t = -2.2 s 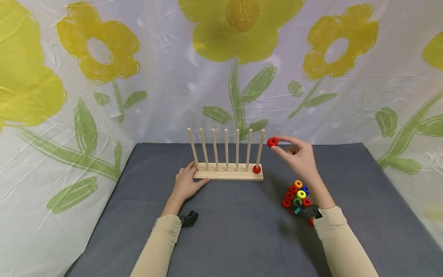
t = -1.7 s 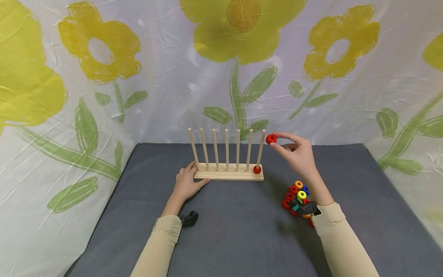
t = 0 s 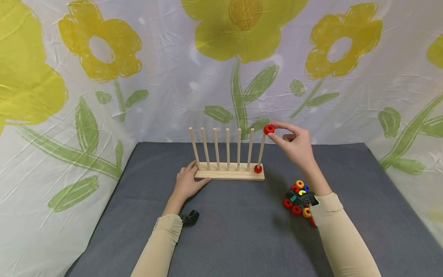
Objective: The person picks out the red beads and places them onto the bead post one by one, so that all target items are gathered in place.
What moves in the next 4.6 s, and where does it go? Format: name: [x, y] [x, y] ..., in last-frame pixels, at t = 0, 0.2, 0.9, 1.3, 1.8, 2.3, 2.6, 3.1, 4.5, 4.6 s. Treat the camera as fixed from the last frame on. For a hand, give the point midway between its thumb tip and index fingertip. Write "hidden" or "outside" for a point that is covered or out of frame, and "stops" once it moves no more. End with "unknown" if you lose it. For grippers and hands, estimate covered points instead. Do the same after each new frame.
red wooden bead: [269, 129] [268, 129] [266, 127] [265, 129] [265, 131] [264, 133] [265, 133] [259, 166] stops

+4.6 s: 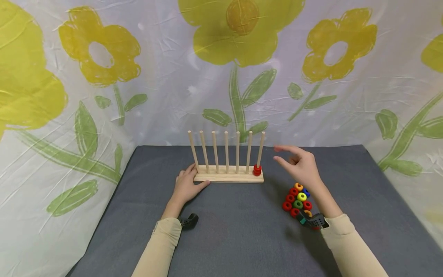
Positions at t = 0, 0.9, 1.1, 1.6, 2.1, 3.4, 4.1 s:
right hand: [268, 153] [279, 164] [282, 167] [285, 169] [292, 167] [310, 191] [305, 195]

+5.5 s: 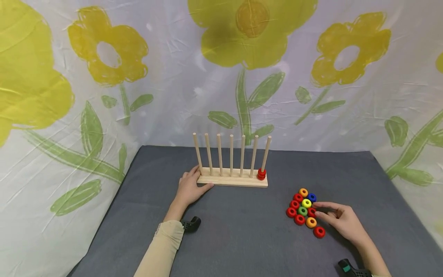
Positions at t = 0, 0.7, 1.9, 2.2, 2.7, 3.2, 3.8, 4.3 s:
red wooden bead: [312, 212] [313, 213] [313, 211] [314, 210] [313, 208] [313, 206] [312, 205] [312, 202]

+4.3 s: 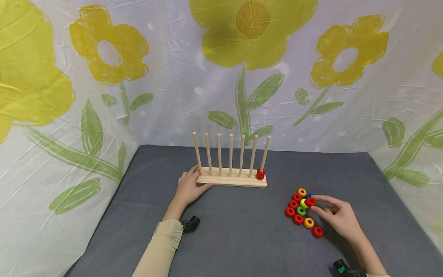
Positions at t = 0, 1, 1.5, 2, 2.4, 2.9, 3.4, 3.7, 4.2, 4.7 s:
red wooden bead: [310, 202] [303, 194] [301, 190] [300, 187] [300, 186] [298, 184] [294, 183] [293, 182] [289, 179] [286, 176]
right hand: [304, 201] [298, 193] [296, 190] [295, 188] [295, 187] [292, 185] [289, 183] [288, 181] [285, 179] [280, 176]

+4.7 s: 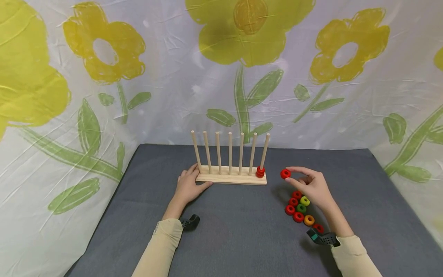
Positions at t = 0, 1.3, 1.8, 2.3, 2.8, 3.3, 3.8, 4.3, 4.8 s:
red wooden bead: [285, 174] [278, 167] [277, 165] [276, 161] [274, 158] [273, 155] [273, 152] [273, 149] [274, 147]
right hand: [280, 174] [273, 168] [271, 165] [270, 161] [269, 158] [268, 156] [267, 153] [268, 150] [268, 148]

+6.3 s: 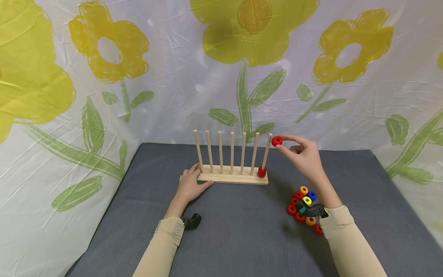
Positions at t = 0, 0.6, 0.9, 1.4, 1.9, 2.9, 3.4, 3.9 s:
red wooden bead: [277, 141] [277, 140] [277, 138] [276, 137] [277, 135] [275, 133] [272, 132] [270, 134]
right hand: [272, 142] [272, 141] [272, 140] [271, 139] [272, 137] [270, 134] [267, 133] [266, 135]

